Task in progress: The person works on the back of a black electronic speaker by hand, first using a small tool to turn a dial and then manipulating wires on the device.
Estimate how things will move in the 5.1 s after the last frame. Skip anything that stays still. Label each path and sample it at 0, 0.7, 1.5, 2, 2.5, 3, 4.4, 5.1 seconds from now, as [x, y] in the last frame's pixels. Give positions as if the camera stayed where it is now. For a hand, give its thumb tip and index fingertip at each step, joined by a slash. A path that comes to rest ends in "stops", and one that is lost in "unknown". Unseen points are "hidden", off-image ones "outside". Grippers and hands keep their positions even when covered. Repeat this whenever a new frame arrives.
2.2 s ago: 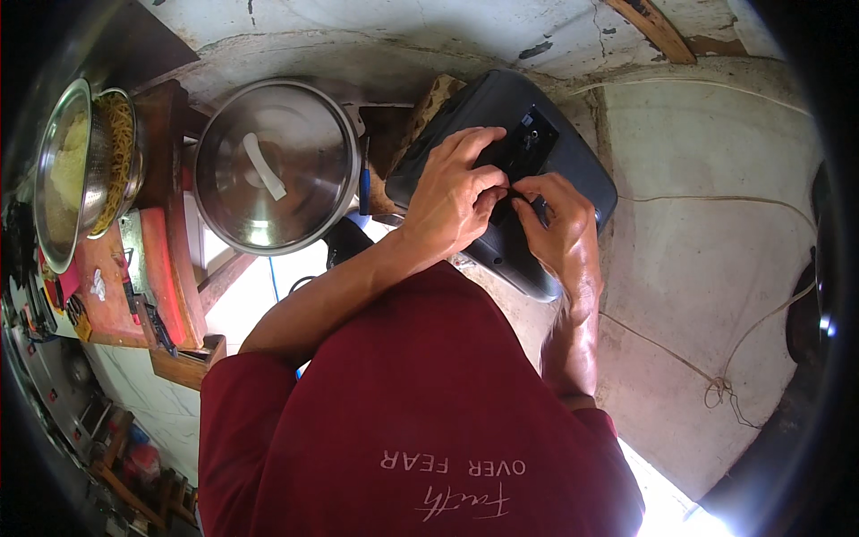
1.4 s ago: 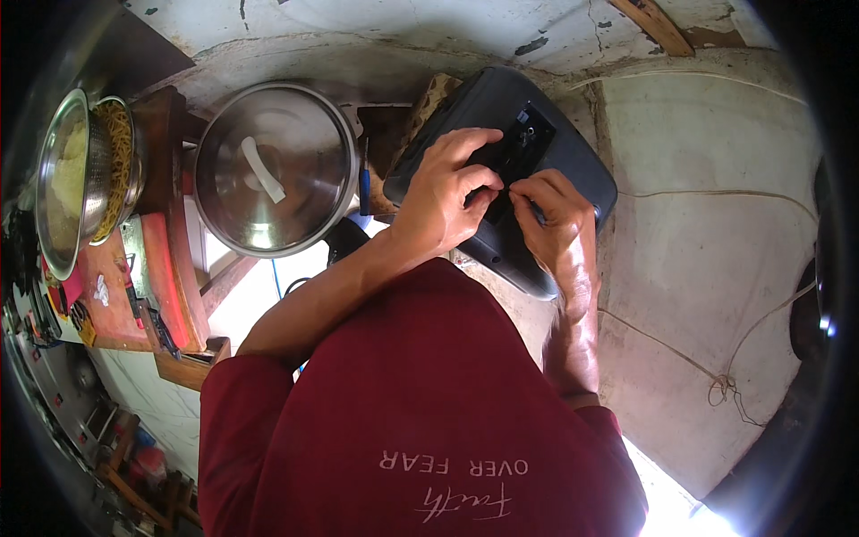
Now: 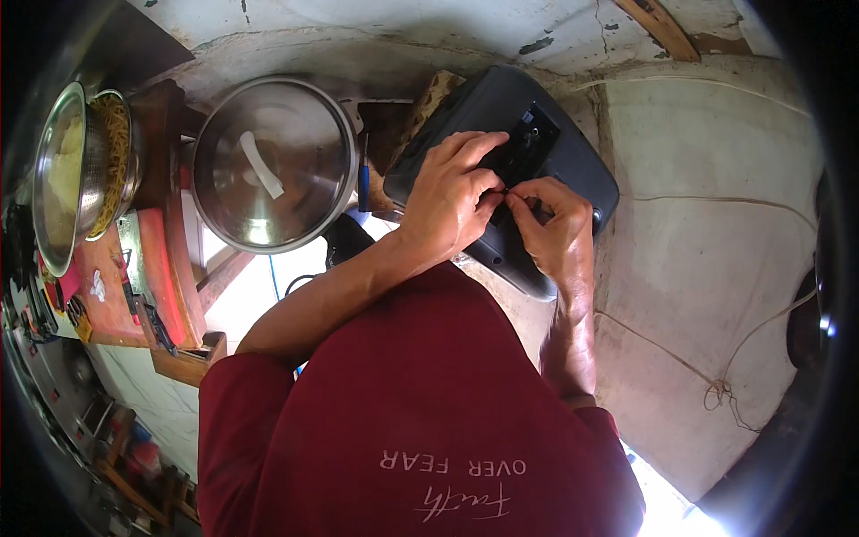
left hand: [495, 198]/[495, 191] [491, 197]/[494, 185] [491, 198]/[494, 189] [475, 187]/[492, 175] [469, 185]/[488, 173] [471, 186]/[488, 174] [497, 198]/[499, 186] [492, 196]/[495, 189]

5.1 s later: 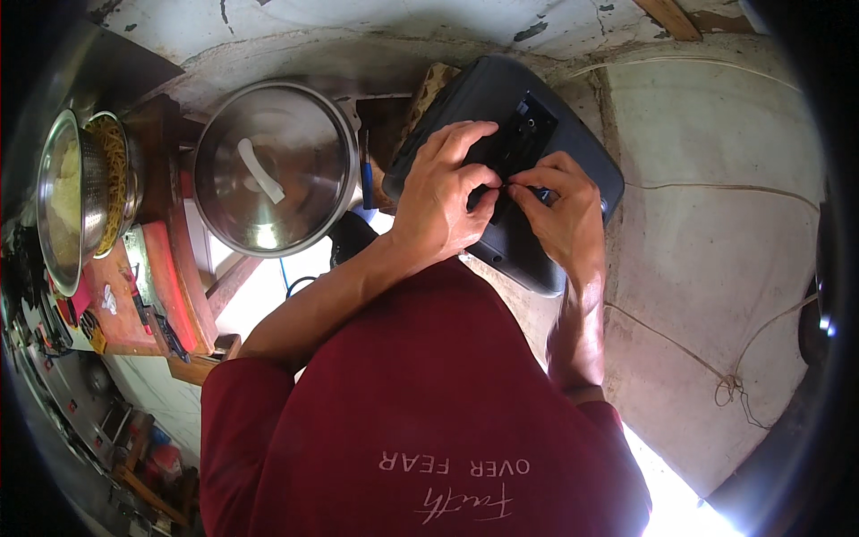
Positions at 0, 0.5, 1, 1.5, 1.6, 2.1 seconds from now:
right hand: [517, 189]/[517, 177] [510, 191]/[510, 179] [506, 188]/[513, 183] [521, 199]/[527, 189] [521, 199]/[525, 194] [519, 195]/[515, 190]

